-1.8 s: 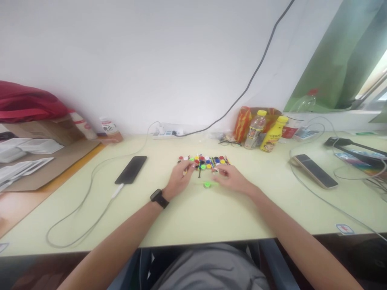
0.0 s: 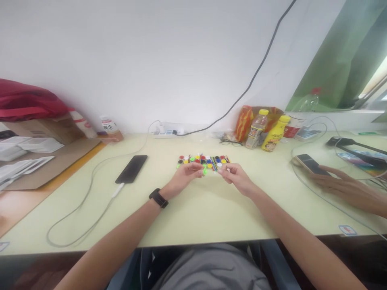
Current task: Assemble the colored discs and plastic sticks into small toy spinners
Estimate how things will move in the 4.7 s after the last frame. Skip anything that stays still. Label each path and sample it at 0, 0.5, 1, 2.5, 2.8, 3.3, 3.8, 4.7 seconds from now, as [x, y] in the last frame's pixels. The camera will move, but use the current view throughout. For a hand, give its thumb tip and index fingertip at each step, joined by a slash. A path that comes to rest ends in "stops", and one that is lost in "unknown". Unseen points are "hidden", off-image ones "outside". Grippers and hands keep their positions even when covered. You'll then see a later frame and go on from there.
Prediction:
green plastic disc: [205, 172] [209, 174] [211, 175] [250, 169] stops
green plastic stick: [205, 173] [209, 177] [212, 180] hidden hidden [256, 171] stops
white plastic disc: [219, 165] [219, 165] [219, 165] [219, 165] [219, 165] [219, 165] [223, 169] [206, 184]
left hand: [204, 173]/[204, 169] [207, 178]/[208, 174] [209, 181]/[209, 176] [209, 182]/[211, 181] [209, 183]/[211, 182] [208, 181]/[210, 181] [208, 179]/[209, 177] [209, 181]/[210, 182]
right hand: [218, 171]/[226, 179] [210, 179]/[214, 181] [213, 179]/[217, 183] [249, 167]/[255, 174] [250, 166]/[258, 172] [227, 172]/[220, 164] [221, 172]/[222, 173] [229, 162]/[227, 162]

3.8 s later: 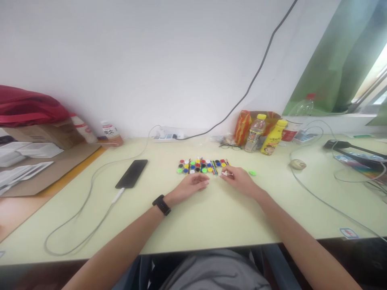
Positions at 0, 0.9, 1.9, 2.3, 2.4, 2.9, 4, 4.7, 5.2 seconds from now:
white plastic disc: [224, 173] [208, 188] [208, 188] [208, 188] [208, 188] [208, 188] [207, 185] [205, 180] [206, 180]
white plastic stick: hidden hidden hidden hidden hidden hidden [234, 168] [227, 162] [212, 181]
left hand: [209, 183]/[210, 182] [211, 185]/[211, 187] [211, 186]/[211, 187] [211, 186]/[212, 187] [211, 186]/[212, 187] [211, 186]/[212, 187] [210, 183]/[210, 185] [205, 174]/[208, 179] [208, 180]/[212, 178]
right hand: [222, 176]/[222, 177] [230, 166]/[227, 166] [229, 166]/[227, 166] [229, 165]/[226, 165] [228, 165]/[226, 165] [229, 166]/[226, 166] [230, 165]/[227, 165] [227, 164]/[223, 162] [212, 183]/[211, 185]

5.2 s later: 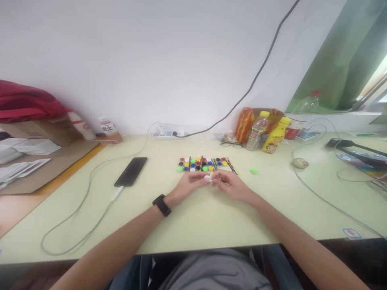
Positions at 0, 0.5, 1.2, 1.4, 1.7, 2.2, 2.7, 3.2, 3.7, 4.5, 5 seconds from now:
white plastic disc: [207, 178] [208, 181] [210, 186] [211, 185] [210, 176] [210, 176] [211, 177] [211, 177] [210, 175] stops
white plastic stick: [213, 179] [207, 183] [210, 186] [209, 188] [210, 180] [210, 177] [212, 181] [211, 178] [210, 176] [211, 180] [210, 176]
left hand: [209, 178]/[213, 176] [212, 186]/[213, 181] [212, 189]/[212, 187] [212, 187]/[213, 184] [210, 180]/[209, 176] [209, 180]/[207, 174] [210, 181]/[208, 176] [210, 182]/[208, 177] [209, 179]/[206, 175] stops
right hand: [213, 181]/[212, 183] [216, 184]/[214, 186] [215, 186]/[216, 188] [217, 182]/[216, 181] [221, 174]/[215, 166] [224, 175]/[234, 188] [222, 176]/[222, 178] [222, 176]/[222, 179] [219, 174]/[216, 166] [216, 178]/[216, 178] [218, 172]/[214, 169]

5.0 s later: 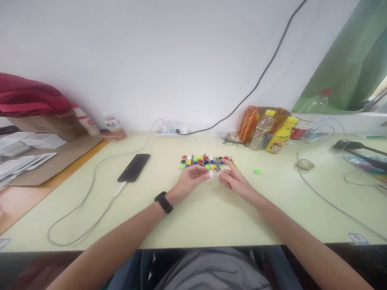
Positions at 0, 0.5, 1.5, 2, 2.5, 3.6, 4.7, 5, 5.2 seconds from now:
white plastic disc: [212, 173] [213, 175] [211, 177] [214, 176] [211, 174] [214, 177] [259, 164] stops
left hand: [211, 177]/[209, 173] [212, 179]/[210, 175] [211, 178]/[210, 176] [213, 181]/[213, 175] [210, 178]/[210, 172] [213, 182]/[213, 176] [214, 180]/[214, 181] stops
right hand: [220, 171]/[217, 168] [221, 173]/[219, 175] [220, 177]/[225, 184] [215, 181]/[216, 174] [219, 178]/[220, 159] [214, 182]/[216, 184] [258, 166]/[261, 169] [258, 160]/[259, 161] [247, 161]/[246, 161]

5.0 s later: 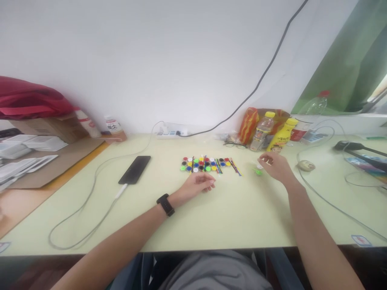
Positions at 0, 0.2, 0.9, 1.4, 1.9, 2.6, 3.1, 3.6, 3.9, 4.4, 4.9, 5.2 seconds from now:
yellow plastic disc: [228, 164] [228, 164] [228, 164] [228, 164] [228, 164] [228, 164] [228, 164] [228, 164] [228, 164] [228, 164] [231, 172] [225, 186]
yellow plastic stick: [235, 166] [235, 166] [235, 166] [235, 166] [235, 166] [235, 166] [235, 166] [235, 166] [236, 166] [235, 167] [234, 185] [234, 200]
left hand: [215, 182]/[215, 183] [215, 182]/[215, 183] [215, 183]/[215, 184] [216, 183]/[215, 184] [215, 183]/[215, 184] [215, 183]/[215, 184] [216, 184]/[216, 184] [216, 184]/[216, 184] [216, 184]/[216, 184] [216, 184]/[216, 184] [215, 184]/[215, 184] [217, 193]/[216, 183]
right hand: [259, 161]/[260, 162] [248, 163]/[247, 163] [241, 168]/[238, 171] [242, 166]/[241, 170] [240, 164]/[240, 166] [238, 164]/[237, 166] [236, 164]/[237, 168] [238, 165]/[234, 164] [238, 168]/[234, 169] [237, 171]/[234, 172] [238, 180]/[239, 181] [233, 197]/[232, 198]

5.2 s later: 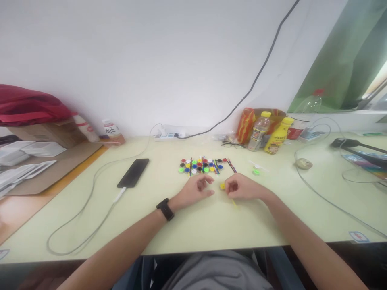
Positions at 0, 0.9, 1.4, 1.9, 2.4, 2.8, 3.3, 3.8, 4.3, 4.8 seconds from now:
yellow plastic disc: [223, 186] [211, 188] [209, 183] [210, 183] [210, 184] [211, 179] [209, 178] [211, 180] [208, 175] [208, 174]
yellow plastic stick: [233, 201] [225, 180] [209, 182] [208, 185] [209, 185] [210, 183] [209, 179] [210, 181] [208, 176] [208, 176]
left hand: [216, 193]/[214, 183] [215, 193]/[213, 187] [214, 191]/[214, 182] [215, 188]/[215, 185] [215, 188]/[212, 186] [211, 181]/[211, 180] [209, 179]/[209, 176] [210, 180]/[210, 177] [207, 174]/[208, 172] [205, 175]/[207, 171]
right hand: [232, 197]/[231, 198] [223, 181]/[226, 182] [218, 184]/[213, 180] [214, 187]/[215, 186] [216, 186]/[218, 189] [219, 179]/[215, 174] [218, 185]/[225, 191] [217, 181]/[220, 182] [224, 170]/[226, 173] [240, 170]/[235, 167]

